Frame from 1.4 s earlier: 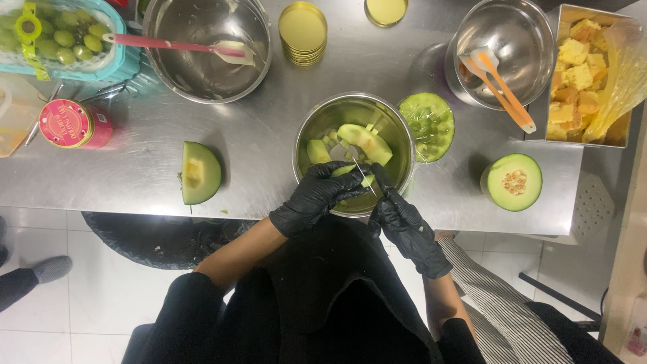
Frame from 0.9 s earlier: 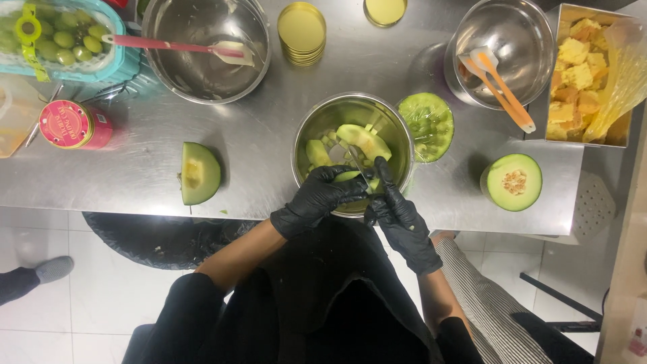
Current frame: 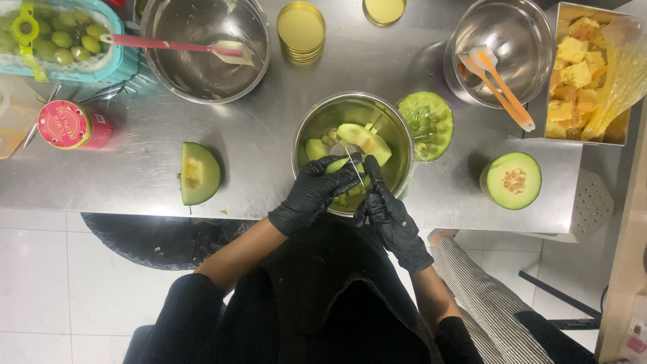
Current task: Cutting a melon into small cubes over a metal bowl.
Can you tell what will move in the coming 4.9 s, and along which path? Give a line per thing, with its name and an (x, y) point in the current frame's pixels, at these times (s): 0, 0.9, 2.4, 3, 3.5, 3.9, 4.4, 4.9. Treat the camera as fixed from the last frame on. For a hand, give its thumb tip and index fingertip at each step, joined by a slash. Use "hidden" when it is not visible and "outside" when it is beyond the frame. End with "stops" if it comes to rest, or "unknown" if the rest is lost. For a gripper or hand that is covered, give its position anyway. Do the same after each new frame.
peeled green melon slice: (344, 165) (350, 173) (339, 169) (347, 168) (351, 179) (351, 173) stops
left hand: (351, 173)/(358, 162) (355, 182)/(361, 175) (350, 179)/(353, 170) (342, 167)/(359, 161) (347, 181)/(357, 174) (343, 176)/(354, 167) (344, 168)/(359, 154) (350, 182)/(364, 162)
right hand: (367, 197)/(370, 164) (373, 201)/(373, 168) (376, 186)/(370, 157) (376, 197)/(376, 167) (358, 192)/(362, 157) (364, 195)/(367, 161) (371, 204)/(370, 178) (359, 193)/(361, 170)

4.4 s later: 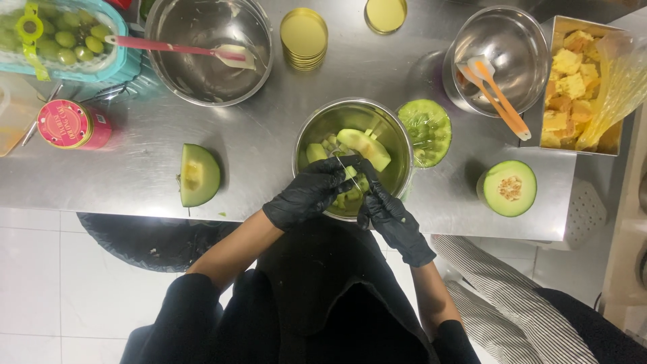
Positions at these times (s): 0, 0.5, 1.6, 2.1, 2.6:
left hand: (344, 173)/(358, 160) (349, 187)/(363, 168) (345, 180)/(351, 160) (345, 183)/(351, 171) (350, 182)/(353, 171)
right hand: (369, 209)/(369, 183) (357, 198)/(360, 175) (364, 194)/(358, 173) (358, 197)/(359, 169) (354, 193)/(356, 166)

